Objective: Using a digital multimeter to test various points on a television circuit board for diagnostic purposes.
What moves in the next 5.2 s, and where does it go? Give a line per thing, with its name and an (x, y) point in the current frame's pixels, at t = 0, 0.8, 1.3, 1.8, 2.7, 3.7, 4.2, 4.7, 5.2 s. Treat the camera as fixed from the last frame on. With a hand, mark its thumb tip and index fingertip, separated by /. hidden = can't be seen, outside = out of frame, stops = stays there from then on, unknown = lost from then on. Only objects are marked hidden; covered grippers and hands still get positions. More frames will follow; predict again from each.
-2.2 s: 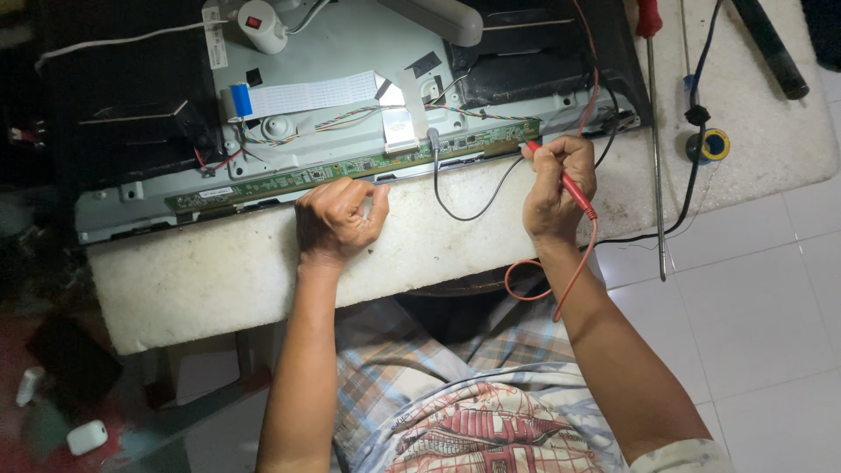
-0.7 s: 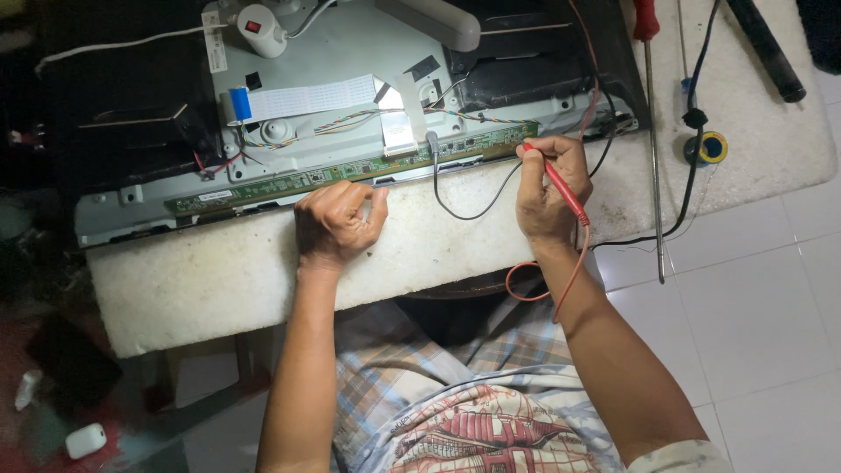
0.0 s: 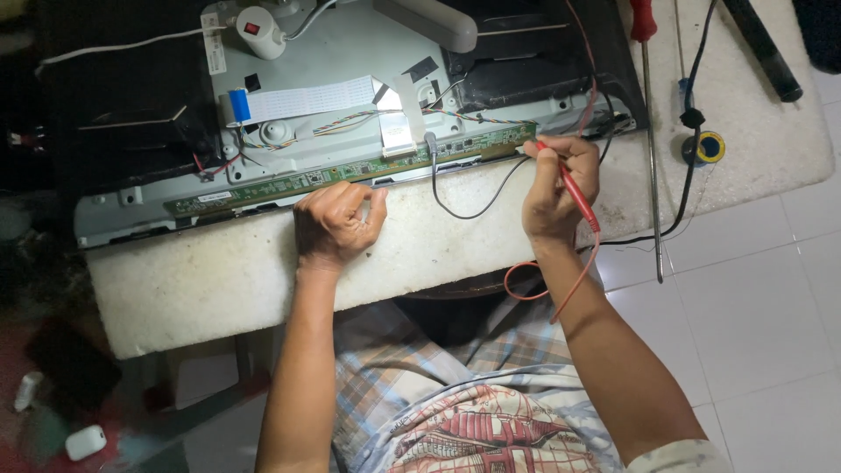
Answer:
left hand: (381, 190)/(369, 205) (382, 190)/(370, 205) (341, 156)/(336, 157) (368, 109)/(361, 99) (382, 93)/(369, 81) (420, 139)/(430, 119) (431, 144)/(432, 125) stops
right hand: (545, 149)/(546, 146) (531, 152)/(535, 147) (529, 152)/(534, 147) (526, 153)/(530, 149) (526, 155)/(529, 153) (529, 153)/(533, 150) (526, 153)/(531, 149) stops

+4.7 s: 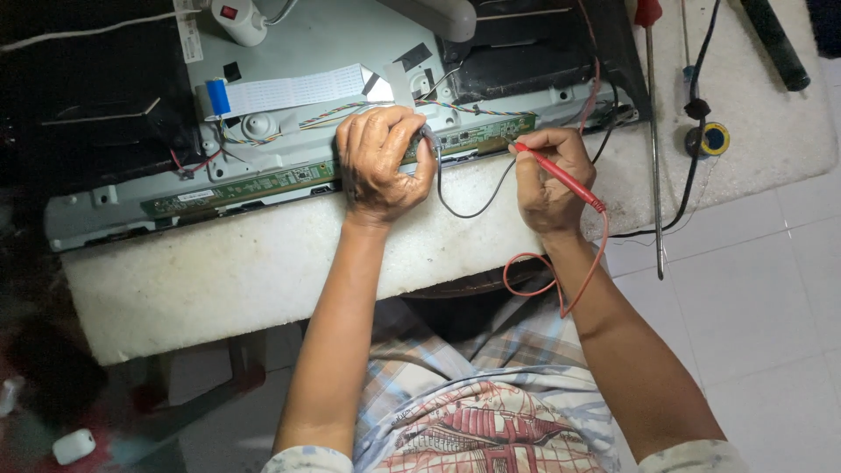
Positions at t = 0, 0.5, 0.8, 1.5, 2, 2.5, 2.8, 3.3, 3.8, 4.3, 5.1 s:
black multimeter probe: (428, 135) (428, 136) (428, 135) (429, 133) (423, 137) (422, 136) (422, 136) (422, 136) (422, 136) (417, 134) (410, 127)

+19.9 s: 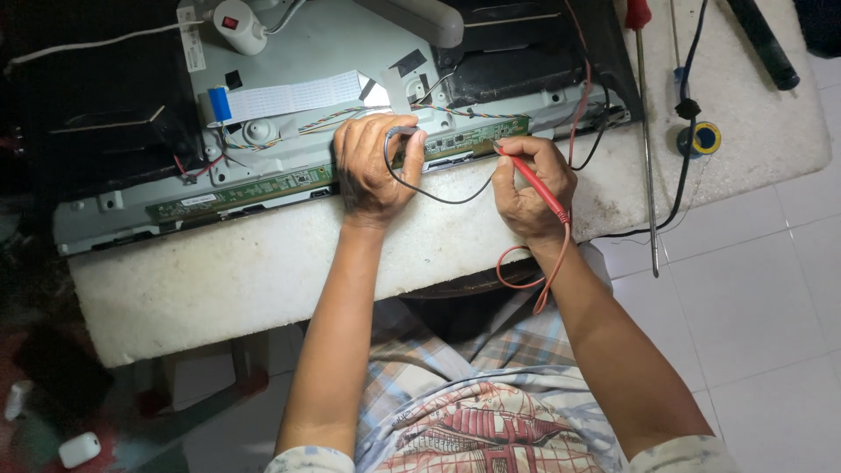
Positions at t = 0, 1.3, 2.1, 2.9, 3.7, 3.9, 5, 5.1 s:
red multimeter probe: (535, 183) (536, 182) (537, 182) (537, 181) (536, 181) (537, 181) (530, 198) (526, 203)

